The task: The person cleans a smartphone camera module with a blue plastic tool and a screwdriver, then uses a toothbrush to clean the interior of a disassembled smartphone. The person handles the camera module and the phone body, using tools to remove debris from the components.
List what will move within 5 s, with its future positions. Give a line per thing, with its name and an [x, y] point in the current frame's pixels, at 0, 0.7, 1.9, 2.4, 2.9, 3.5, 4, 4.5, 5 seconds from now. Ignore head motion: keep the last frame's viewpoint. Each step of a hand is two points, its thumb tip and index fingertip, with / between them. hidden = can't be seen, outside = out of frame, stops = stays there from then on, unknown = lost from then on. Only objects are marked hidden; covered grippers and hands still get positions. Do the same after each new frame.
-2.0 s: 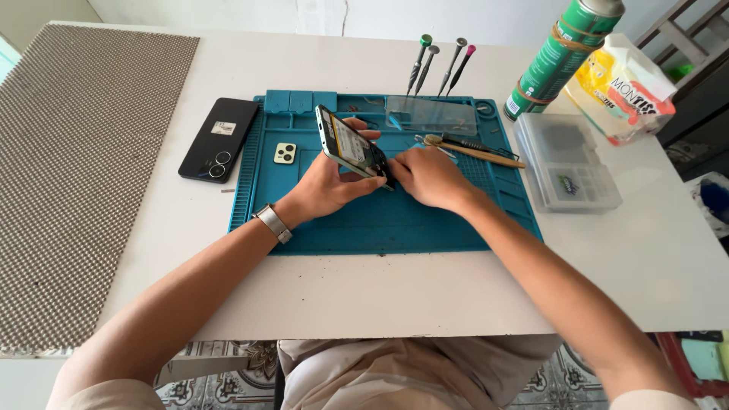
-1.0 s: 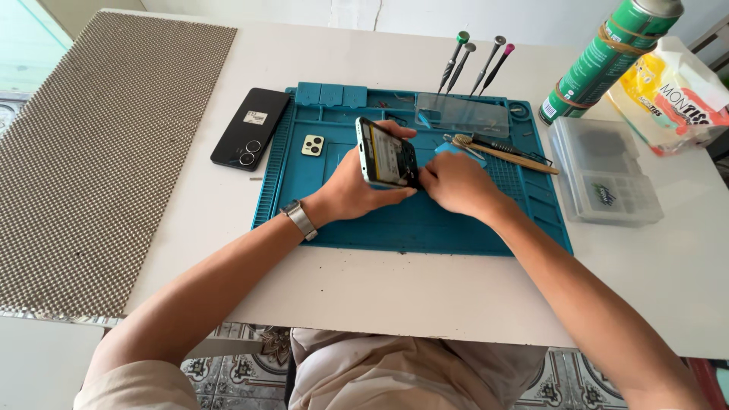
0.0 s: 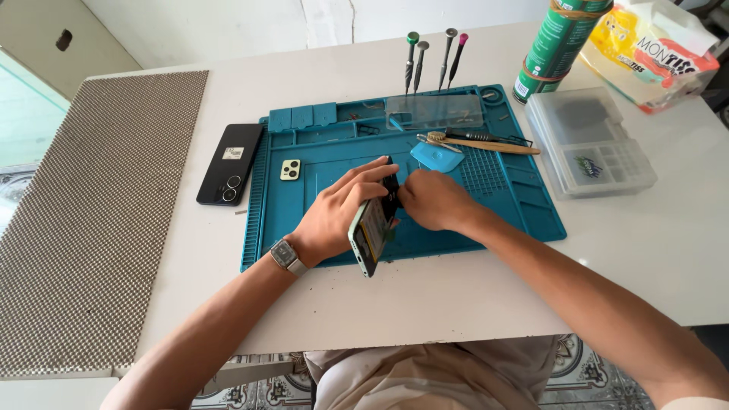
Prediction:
opened smartphone body with exposed battery: [375, 223] [336, 161] [388, 206] [388, 209] [387, 207] [377, 209] [366, 191] [367, 198] [370, 199]
thin gray metal pry pick: hidden [404, 147] hidden hidden hidden hidden [422, 143] hidden hidden
left hand: [391, 222]/[382, 194] [313, 149]/[358, 142] [293, 160]/[390, 179] [287, 160]/[391, 183] [291, 162]/[390, 180] [302, 173]/[395, 185] [340, 161]/[383, 164] [358, 175]/[372, 183] [363, 179]/[366, 190]
right hand: [402, 192]/[419, 213] [407, 129]/[409, 160] [423, 162]/[417, 155] [419, 163]/[414, 170] [420, 164]/[416, 150] [414, 136]/[429, 151] [418, 127]/[419, 131] [389, 157]/[382, 148] [387, 158]/[382, 144]

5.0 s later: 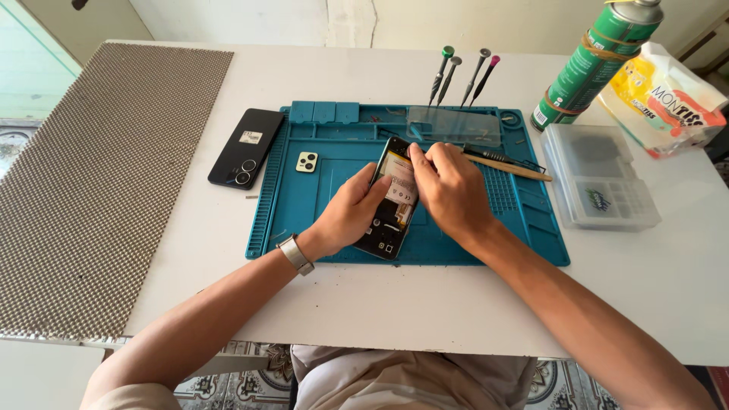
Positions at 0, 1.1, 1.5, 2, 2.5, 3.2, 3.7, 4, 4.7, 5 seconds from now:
opened smartphone body with exposed battery: [392, 199] [406, 198] [408, 199] [406, 202] [399, 202] [402, 202] [392, 194] [382, 182] [391, 193] [391, 193]
thin gray metal pry pick: hidden [432, 150] [435, 156] [425, 155] [427, 158] [423, 163] [402, 190] [393, 210] [413, 163] [410, 163]
left hand: [388, 178]/[389, 190] [397, 189]/[386, 198] [400, 194]/[387, 200] [382, 173]/[428, 182] [384, 183]/[414, 155] [404, 207]/[407, 150] [394, 202]/[390, 138] [383, 184]/[377, 129] [395, 211]/[401, 156] [394, 212]/[399, 160]
right hand: [415, 161]/[414, 146] [434, 159]/[438, 132] [433, 161]/[444, 152] [428, 161]/[424, 159] [425, 165]/[428, 155] [429, 164]/[426, 152] [410, 187]/[407, 184] [396, 207]/[393, 203] [413, 166]/[413, 157] [411, 162]/[410, 155]

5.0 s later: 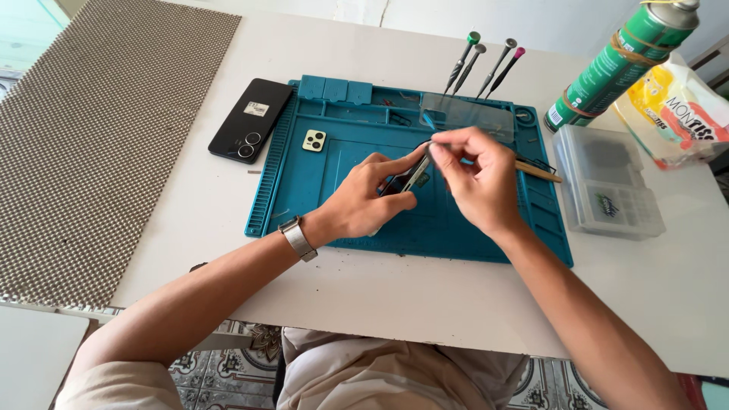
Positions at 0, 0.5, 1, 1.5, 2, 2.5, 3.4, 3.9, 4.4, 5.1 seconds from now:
thin gray metal pry pick: [432, 153] [426, 161] [424, 167] [423, 169] [435, 157] [432, 164] [425, 172] [420, 176] [418, 178] [430, 165]
right hand: [434, 151]/[433, 144] [431, 153]/[431, 149] [428, 155]/[428, 152] [428, 158]/[430, 156] [433, 159]/[434, 157] [431, 163]/[432, 160] [432, 157]/[434, 158] [428, 161]/[428, 159] [424, 165]/[425, 163] [427, 159]/[428, 158]

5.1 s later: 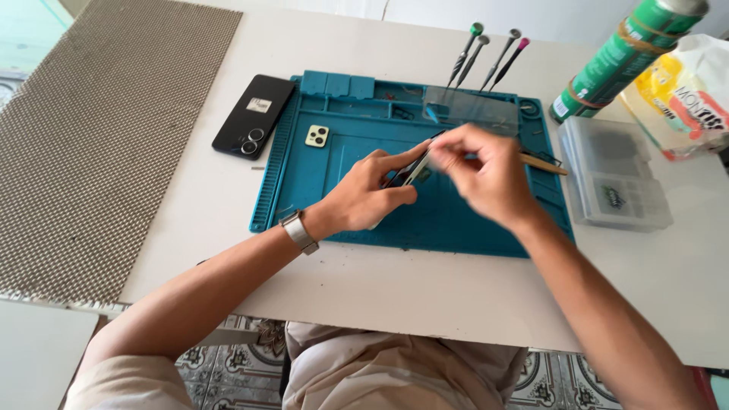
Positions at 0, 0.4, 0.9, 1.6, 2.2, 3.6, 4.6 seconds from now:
opened smartphone body with exposed battery: [409, 177] [411, 174] [420, 159] [407, 153] [398, 147] [407, 185] [407, 183]
thin gray metal pry pick: [435, 157] [493, 113] [474, 121] [460, 129] [446, 140] [452, 140] [431, 164]
left hand: [410, 197]/[425, 144] [410, 200]/[430, 138] [427, 199]/[431, 114] [385, 138]/[412, 110] [372, 121]/[404, 144] [416, 160]/[407, 193] [416, 159]/[414, 188]
right hand: [432, 151]/[433, 149] [498, 99]/[502, 99] [477, 112]/[480, 111] [465, 122]/[471, 117] [456, 133]/[453, 125] [460, 133]/[465, 124] [431, 156]/[436, 149]

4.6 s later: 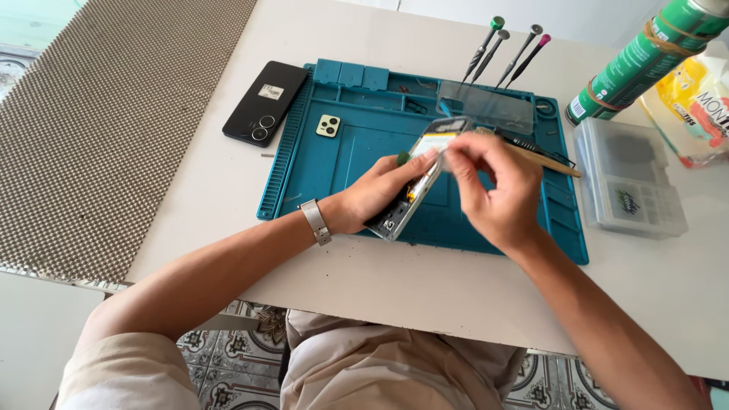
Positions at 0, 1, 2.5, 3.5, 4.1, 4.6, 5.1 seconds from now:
opened smartphone body with exposed battery: [418, 178] [415, 172] [414, 175] [404, 165] [414, 172] [410, 161] [406, 158]
thin gray metal pry pick: [445, 159] [441, 156] [439, 160] [474, 132] [477, 131] [414, 182] [420, 177]
left hand: [428, 153]/[424, 183] [425, 148]/[421, 181] [425, 149]/[419, 182] [411, 132]/[403, 180] [421, 144]/[404, 180] [413, 131]/[408, 175] [410, 132]/[417, 164]
right hand: [446, 151]/[451, 144] [443, 151]/[449, 149] [443, 152]/[448, 149] [481, 122]/[490, 119] [480, 129]/[489, 117] [421, 183]/[420, 167] [423, 176]/[421, 160]

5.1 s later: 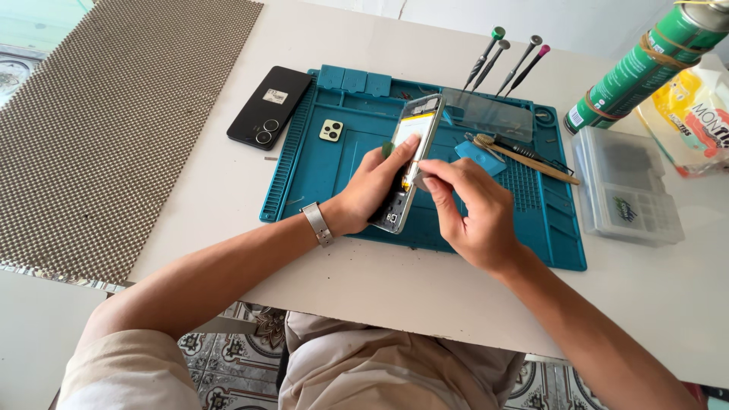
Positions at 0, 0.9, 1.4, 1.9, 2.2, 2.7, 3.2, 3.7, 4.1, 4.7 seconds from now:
opened smartphone body with exposed battery: [408, 163] [404, 162] [397, 140] [407, 164] [414, 189] stops
thin gray metal pry pick: [421, 180] [412, 196] [433, 166] [458, 154] [453, 148] [441, 156] [431, 177] [441, 160] [434, 178] [467, 135]
left hand: [411, 137]/[418, 168] [411, 138]/[413, 167] [388, 115]/[406, 125] [411, 124]/[413, 144] [423, 154]/[424, 172] stops
right hand: [424, 179]/[423, 164] [417, 189]/[415, 179] [440, 163]/[436, 155] [465, 149]/[461, 141] [461, 148]/[471, 135] [444, 159]/[444, 154] [435, 164]/[437, 161] [443, 158]/[445, 157] [438, 165]/[439, 164] [467, 132]/[476, 115]

